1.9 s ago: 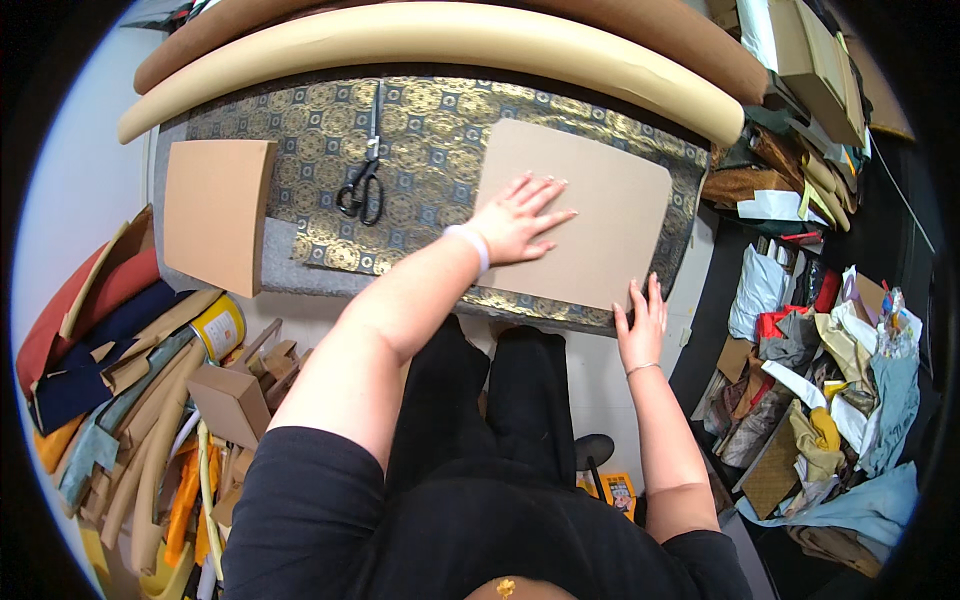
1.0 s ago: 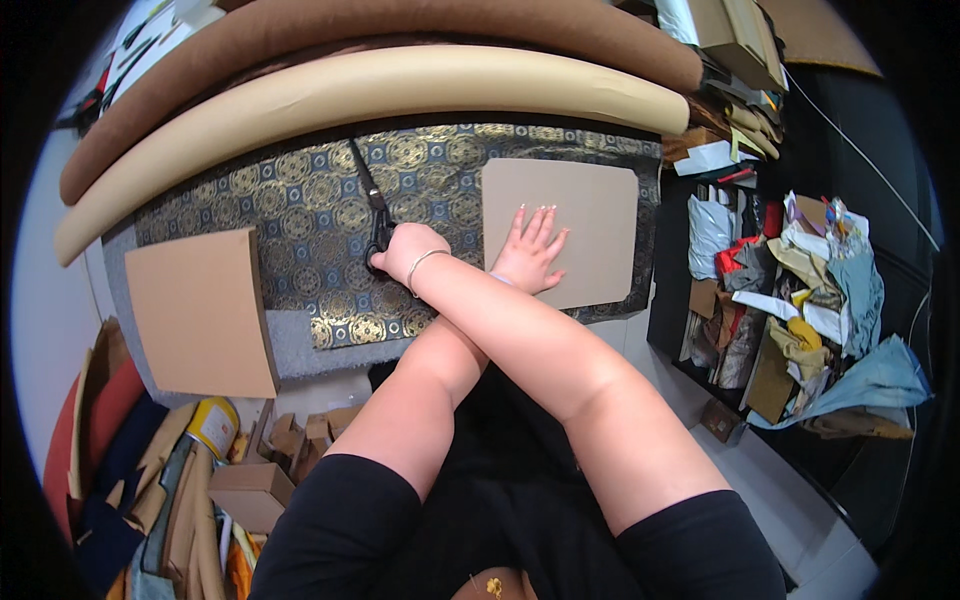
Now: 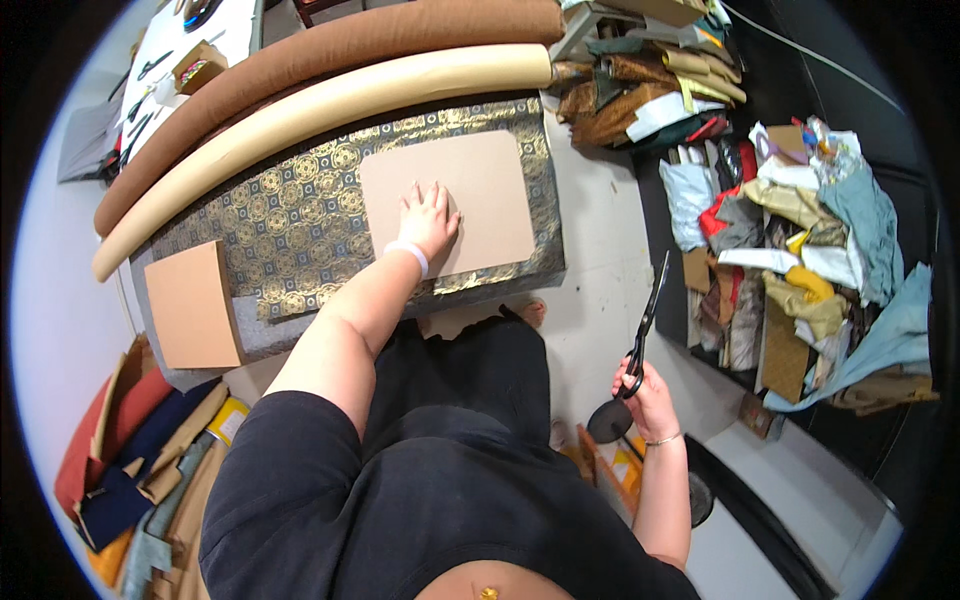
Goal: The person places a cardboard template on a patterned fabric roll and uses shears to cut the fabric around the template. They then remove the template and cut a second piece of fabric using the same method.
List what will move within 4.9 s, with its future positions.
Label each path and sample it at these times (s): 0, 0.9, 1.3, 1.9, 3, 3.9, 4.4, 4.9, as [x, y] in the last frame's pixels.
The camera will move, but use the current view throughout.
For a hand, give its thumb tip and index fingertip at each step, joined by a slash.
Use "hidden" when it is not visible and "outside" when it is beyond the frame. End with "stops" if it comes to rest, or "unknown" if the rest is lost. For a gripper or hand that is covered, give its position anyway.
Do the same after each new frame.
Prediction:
black tailor shears: [643, 328] [611, 128] [594, 115] [566, 116] stops
right hand: [625, 370]/[622, 362] [628, 142]/[639, 141] [620, 125]/[623, 122] [596, 120]/[600, 118] [596, 121]/[599, 125] stops

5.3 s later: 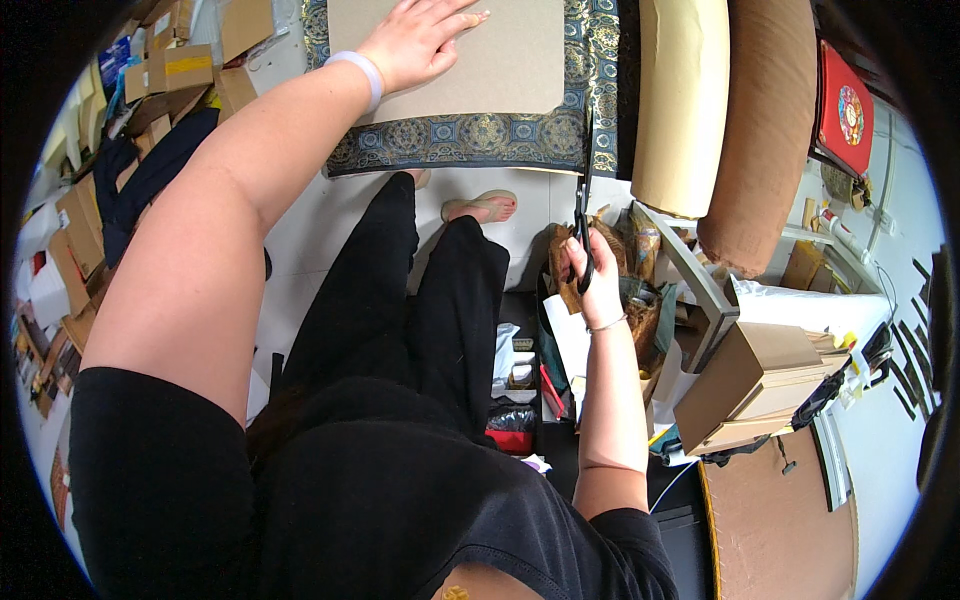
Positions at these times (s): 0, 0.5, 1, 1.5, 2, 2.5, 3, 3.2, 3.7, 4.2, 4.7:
black tailor shears: [583, 198] [586, 190] [588, 179] [589, 149] [590, 124] [595, 84] [591, 39] [589, 32] [590, 8] outside outside
left hand: [445, 54]/[476, 18] [445, 53]/[477, 18] [450, 41]/[484, 19] [447, 43]/[484, 20] [447, 50]/[482, 26] [453, 59]/[486, 31] stops
right hand: [563, 242]/[566, 245] [564, 228]/[570, 236] [568, 213]/[575, 226] [571, 179]/[576, 195] [568, 154]/[578, 174] [574, 110]/[586, 135] [572, 68]/[584, 94] [570, 57]/[581, 84] [568, 30]/[577, 56] [569, 4]/[578, 33] [572, 9]/[582, 35]

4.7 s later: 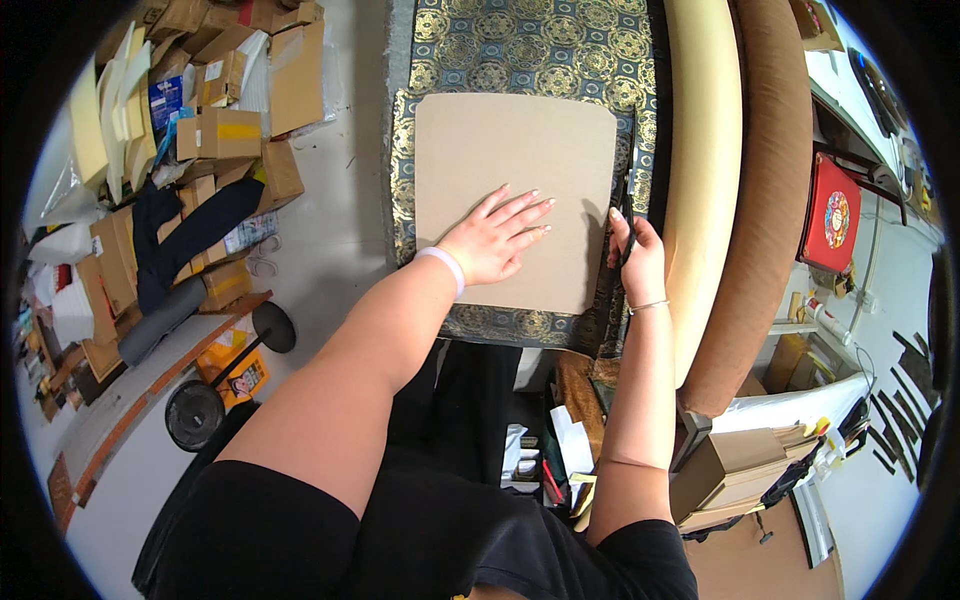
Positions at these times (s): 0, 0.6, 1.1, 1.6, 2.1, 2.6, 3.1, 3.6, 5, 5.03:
black tailor shears: [629, 187] [597, 308] [394, 241] [327, 117] [353, 101] [358, 100] [365, 100] [386, 102] [470, 97] [473, 97]
blue and gold patterned fabric sheet: [525, 42] [525, 42] [525, 42] [525, 42] [525, 42] [536, 26] stops
right hand: [610, 211]/[614, 233] [561, 322]/[552, 343] [344, 247]/[334, 260] [288, 113]/[278, 130] [324, 87]/[311, 101] [329, 85]/[317, 97] [331, 83]/[319, 96] [352, 83]/[341, 96] [444, 78]/[424, 89] [448, 78]/[427, 89]

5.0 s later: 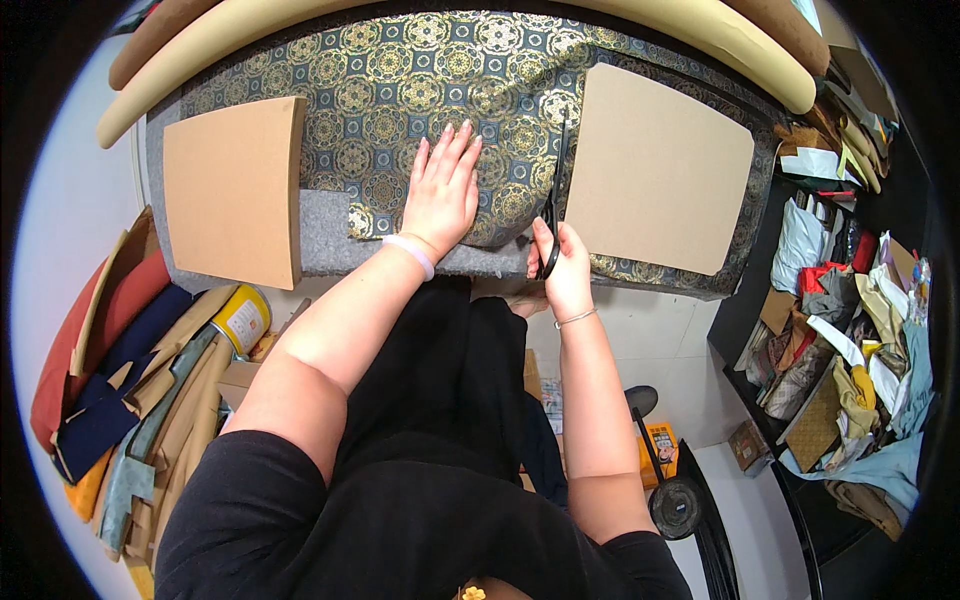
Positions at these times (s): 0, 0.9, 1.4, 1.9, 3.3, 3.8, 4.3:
black tailor shears: [555, 198] [562, 173] [563, 179] [563, 187] [573, 210] [562, 177] [560, 158]
left hand: [470, 175]/[478, 140] [472, 180]/[480, 144] [472, 183]/[481, 144] [472, 184]/[481, 145] [461, 216]/[474, 187] [437, 213]/[449, 199] [448, 194]/[464, 162]
right hand: [535, 220]/[537, 240] [541, 197]/[545, 217] [540, 205]/[545, 220] [544, 216]/[548, 235] [559, 239]/[553, 255] [553, 196]/[548, 221] [539, 173]/[538, 195]

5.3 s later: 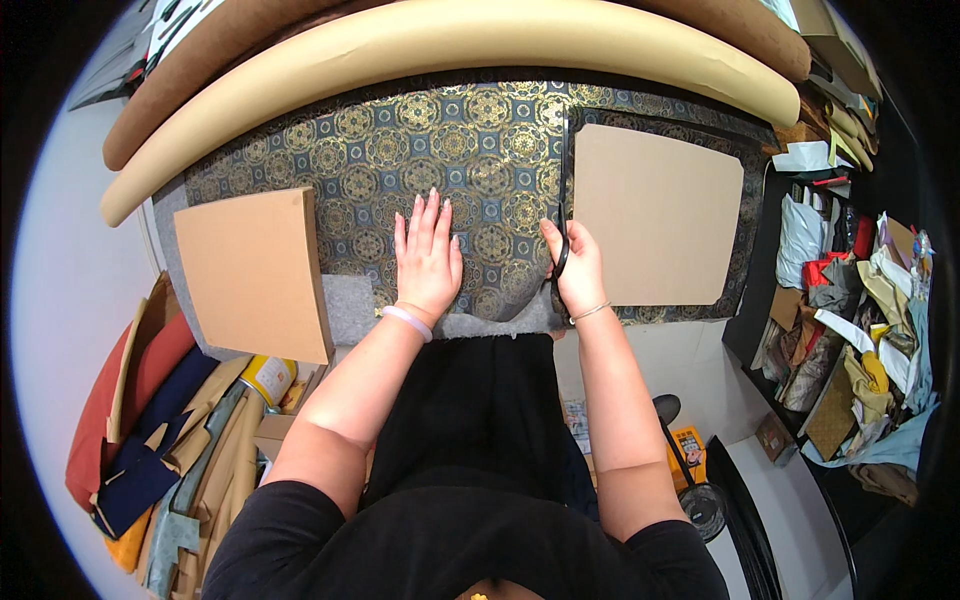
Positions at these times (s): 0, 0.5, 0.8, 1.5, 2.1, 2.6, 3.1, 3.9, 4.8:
black tailor shears: [562, 202] [559, 226] [671, 279] [760, 256] [742, 265] [766, 262] [683, 167] [650, 124] [647, 123]
left hand: [454, 241]/[447, 204] [452, 240]/[446, 204] [518, 236]/[517, 210] [591, 225]/[547, 203] [578, 270]/[529, 259] [562, 276]/[538, 283] [589, 230]/[559, 213] [574, 173]/[571, 166] [569, 170]/[567, 165]
right hand: [542, 220]/[551, 242] [541, 245]/[553, 268] [638, 309]/[642, 313] [729, 275]/[739, 281] [716, 289]/[726, 291] [744, 288]/[753, 295] [697, 211]/[723, 192] [685, 161]/[702, 130] [678, 157]/[697, 138]

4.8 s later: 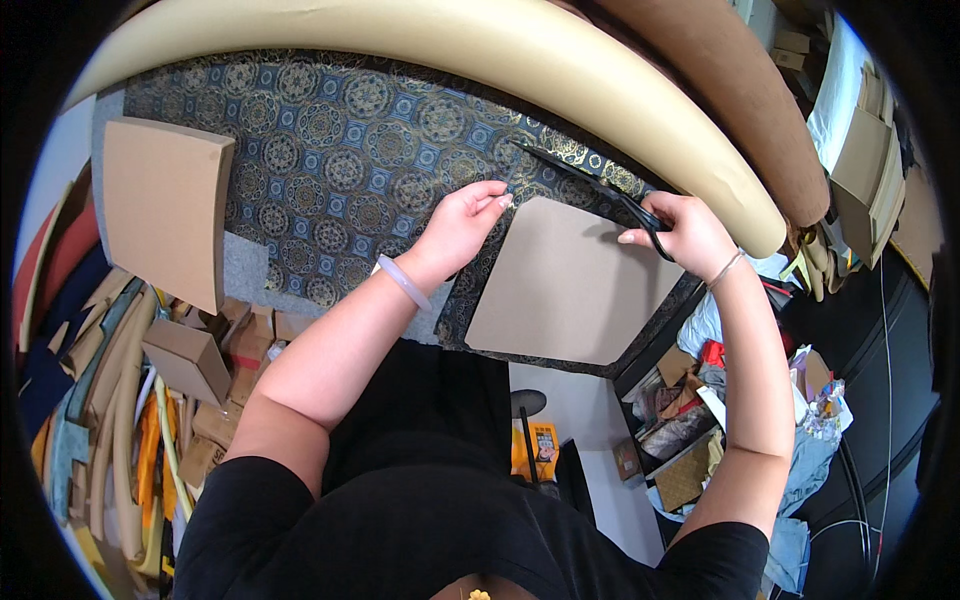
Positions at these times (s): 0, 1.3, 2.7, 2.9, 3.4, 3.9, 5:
black tailor shears: [612, 192] [570, 394] [567, 375] [570, 374] [573, 369] stops
rounded-corner cardboard template: [570, 282] [570, 316] [574, 365] stops
blue and gold patterned fabric piece: [534, 361] [549, 386] [556, 396] stops
left hand: [507, 200]/[509, 190] [523, 309]/[540, 284] [558, 314]/[579, 290] unknown
right hand: [623, 243]/[655, 229] [550, 416]/[550, 417] [545, 397]/[546, 402] [550, 396]/[549, 401] [553, 389]/[553, 393] [553, 386]/[555, 394] [549, 381]/[552, 390]

